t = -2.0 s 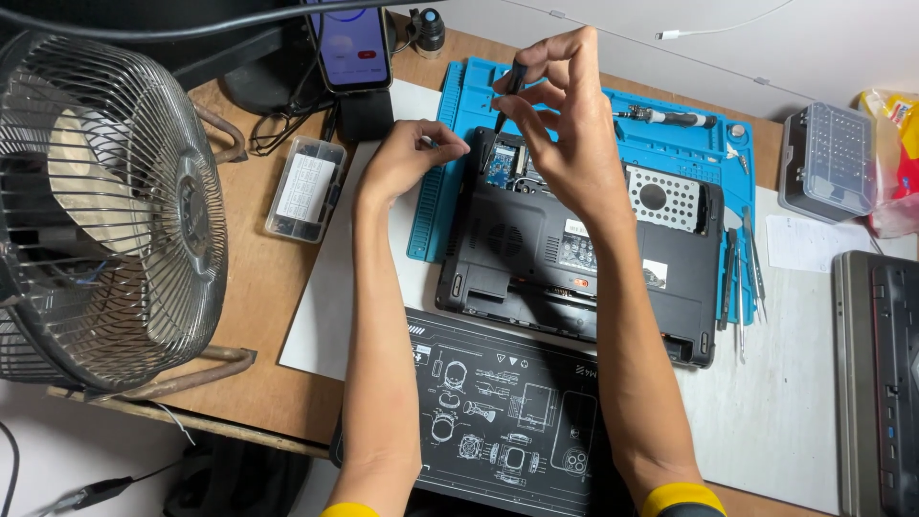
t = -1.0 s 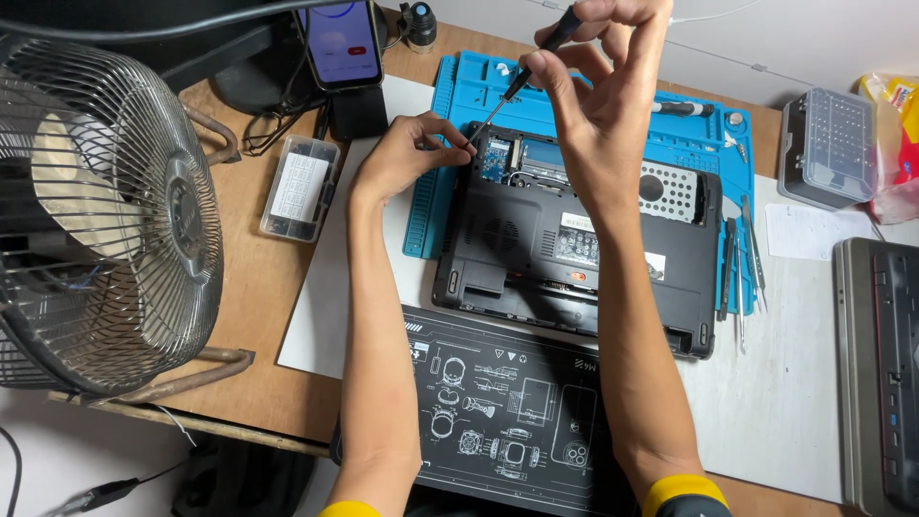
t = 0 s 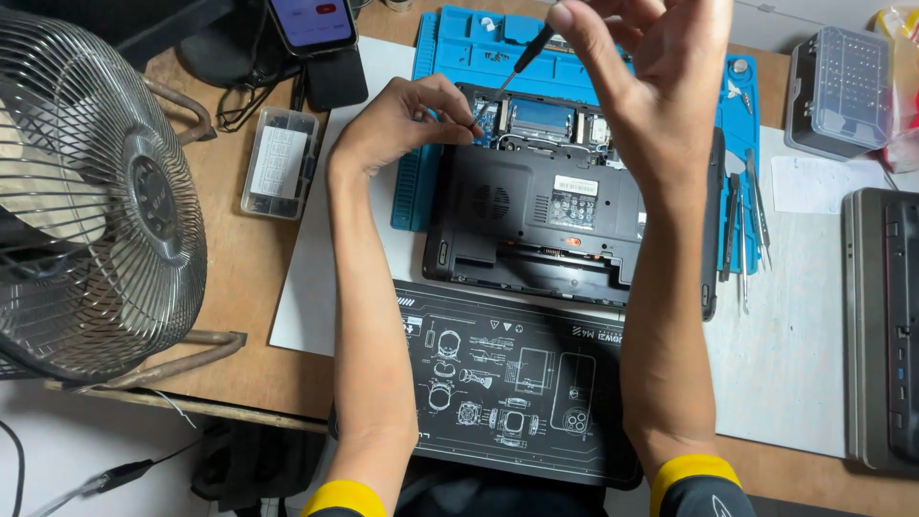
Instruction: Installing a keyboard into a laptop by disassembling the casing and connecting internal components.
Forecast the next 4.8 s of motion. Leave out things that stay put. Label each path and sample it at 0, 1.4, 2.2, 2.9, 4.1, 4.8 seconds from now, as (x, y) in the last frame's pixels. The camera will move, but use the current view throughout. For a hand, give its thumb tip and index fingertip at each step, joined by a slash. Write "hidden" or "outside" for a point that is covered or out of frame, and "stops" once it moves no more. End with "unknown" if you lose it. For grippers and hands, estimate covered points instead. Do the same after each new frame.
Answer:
black screwdriver with blue cap: (534, 50) (579, 176) (576, 196) (579, 207) (580, 213) (594, 196)
left hand: (473, 138)/(473, 128) (573, 214)/(593, 208) (573, 207)/(585, 204) (581, 211)/(585, 212) (573, 230)/(576, 219) (562, 191)/(592, 167)
right hand: (564, 23)/outside (597, 165)/(648, 127) (596, 192)/(629, 178) (590, 214)/(619, 180) (596, 221)/(614, 192) (599, 196)/(595, 185)

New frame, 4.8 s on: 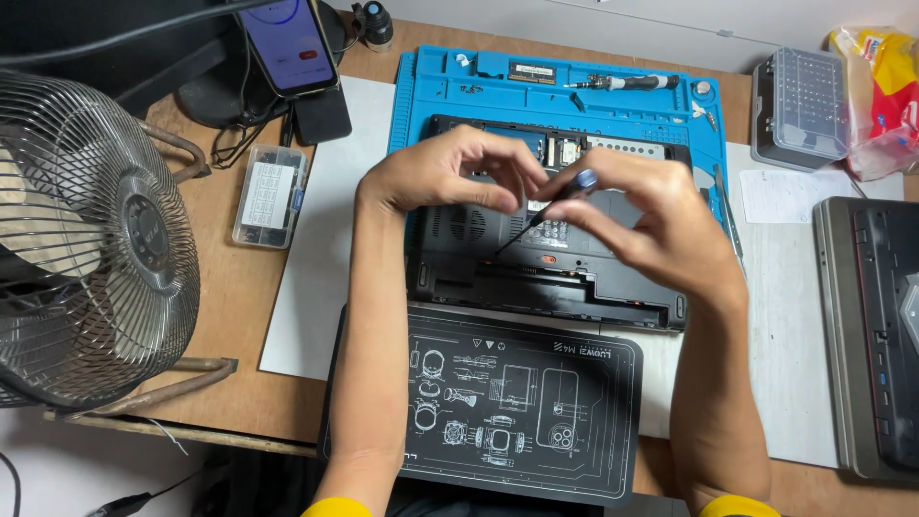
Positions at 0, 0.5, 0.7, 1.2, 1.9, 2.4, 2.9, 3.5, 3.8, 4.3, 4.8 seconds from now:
black screwdriver with blue cap: (543, 215) (627, 109) (612, 114) (642, 87) (673, 106) (687, 103) (690, 106) (694, 99) stops
left hand: (518, 211)/(547, 189) (442, 68)/(460, 75) (444, 66)/(462, 72) (506, 119)/(508, 101) (531, 152)/(529, 153) (536, 152)/(515, 148) (530, 132)/(511, 132) (537, 131)/(525, 126) (542, 139)/(531, 129) stops
right hand: (546, 215)/(543, 205) (635, 119)/(618, 106) (618, 123)/(601, 108) (701, 75)/(679, 67) (737, 75)/(709, 79) (761, 71)/(729, 77) (765, 74)/(736, 78) (785, 70)/(757, 70) (779, 75)/(750, 72) stops

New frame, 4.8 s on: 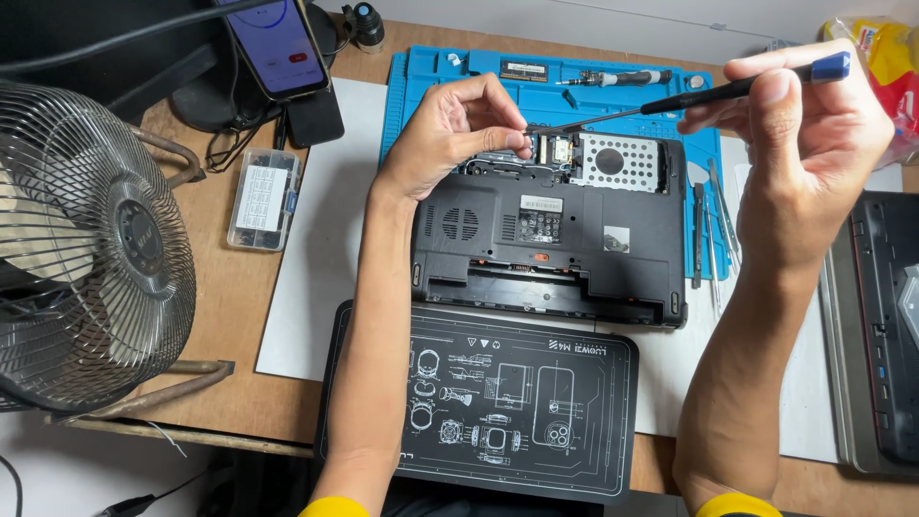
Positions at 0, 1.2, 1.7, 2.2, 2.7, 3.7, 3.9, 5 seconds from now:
black screwdriver with blue cap: (684, 101) (706, 159) (707, 172) (700, 176) (697, 172) (743, 103) (769, 92) (672, 127)
black laptop with open underside: (547, 224) (547, 223) (548, 223) (547, 221) (542, 216) (537, 214) (539, 214) (532, 213)
left hand: (529, 140)/(516, 129) (439, 127)/(419, 117) (442, 151)/(419, 114) (439, 155)/(420, 129) (437, 149)/(418, 110) (433, 144)/(413, 114) (449, 139)/(429, 104) (476, 140)/(474, 109)
right hand: (767, 66)/(736, 71) (667, 154)/(692, 169) (662, 177)/(703, 196) (661, 182)/(719, 204) (655, 179)/(726, 189) (734, 115)/(712, 80) (743, 88)/(739, 51) (674, 110)/(722, 84)

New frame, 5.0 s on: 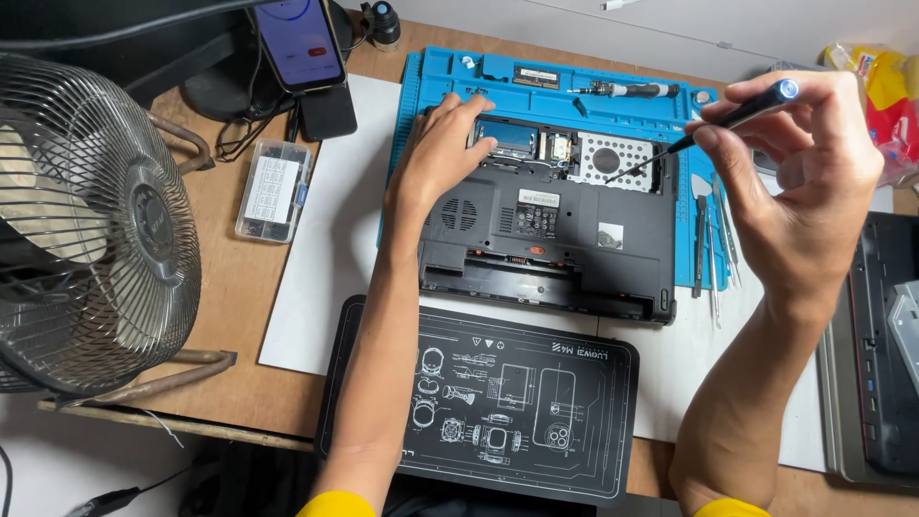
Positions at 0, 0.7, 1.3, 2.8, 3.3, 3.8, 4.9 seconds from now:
black screwdriver with blue cap: (695, 136) (602, 53) (589, 28) (489, 92) (487, 91) (493, 90) (498, 90)
left hand: (491, 141)/(490, 111) (474, 131)/(476, 105) (476, 132)/(477, 105) (463, 121)/(498, 96) (510, 103)/(492, 104) (507, 103)/(508, 104) (502, 94)/(507, 106)
right hand: (697, 119)/(747, 97) (616, 12)/outside outside (482, 62)/(522, 30) (486, 61)/(506, 48) (496, 54)/(510, 45) (502, 45)/(513, 48)

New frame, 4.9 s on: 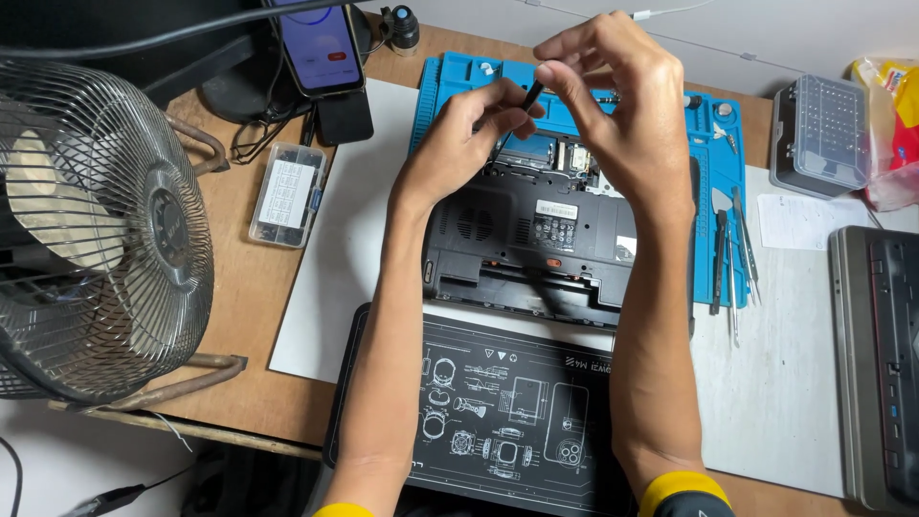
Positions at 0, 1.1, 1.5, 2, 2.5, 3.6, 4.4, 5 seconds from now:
black screwdriver with blue cap: (526, 105) (525, 109) (526, 110) (532, 122) (542, 174) (547, 195) (545, 223) (544, 224)
left hand: (528, 108)/(533, 120) (522, 124)/(536, 122) (522, 124)/(533, 119) (532, 144)/(543, 135) (539, 198)/(539, 197) (542, 217)/(563, 209) (541, 242)/(569, 235) (505, 224)/(577, 237)
right hand: (535, 62)/(544, 65) (538, 64)/(557, 68) (536, 69)/(557, 70) (545, 70)/(567, 78) (560, 140)/(582, 129) (563, 173)/(585, 157) (568, 216)/(576, 199) (569, 216)/(580, 200)

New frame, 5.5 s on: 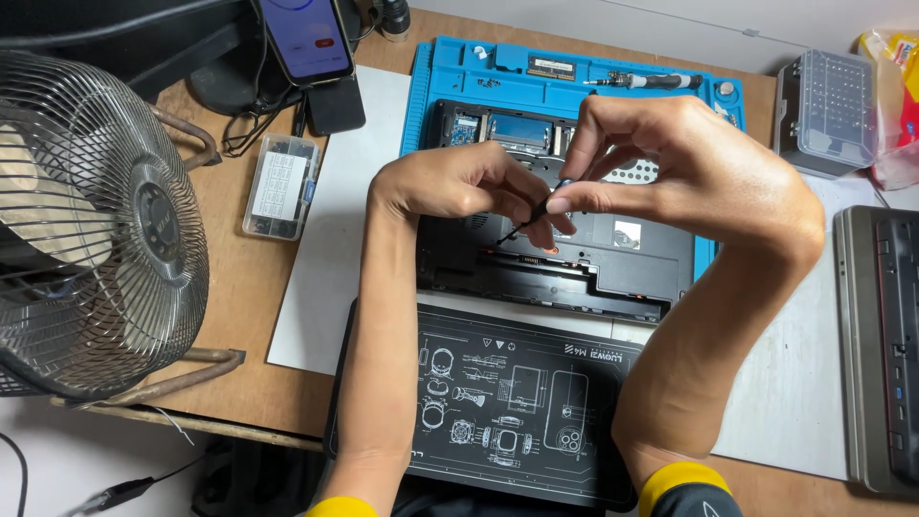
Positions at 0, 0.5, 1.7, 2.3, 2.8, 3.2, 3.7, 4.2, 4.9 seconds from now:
left hand: (510, 216)/(569, 224) (529, 228)/(567, 225) (524, 219)/(551, 218) (536, 225)/(553, 209) (527, 215)/(547, 219) (539, 237)/(541, 220) (528, 215)/(549, 210) (524, 233)/(541, 218) (523, 218)/(547, 213)
right hand: (559, 209)/(580, 191) (560, 210)/(554, 199) (558, 186)/(541, 185) (551, 203)/(531, 173) (536, 195)/(510, 188) (527, 190)/(505, 166) (523, 208)/(520, 196) (525, 211)/(521, 209) (524, 205)/(529, 206)

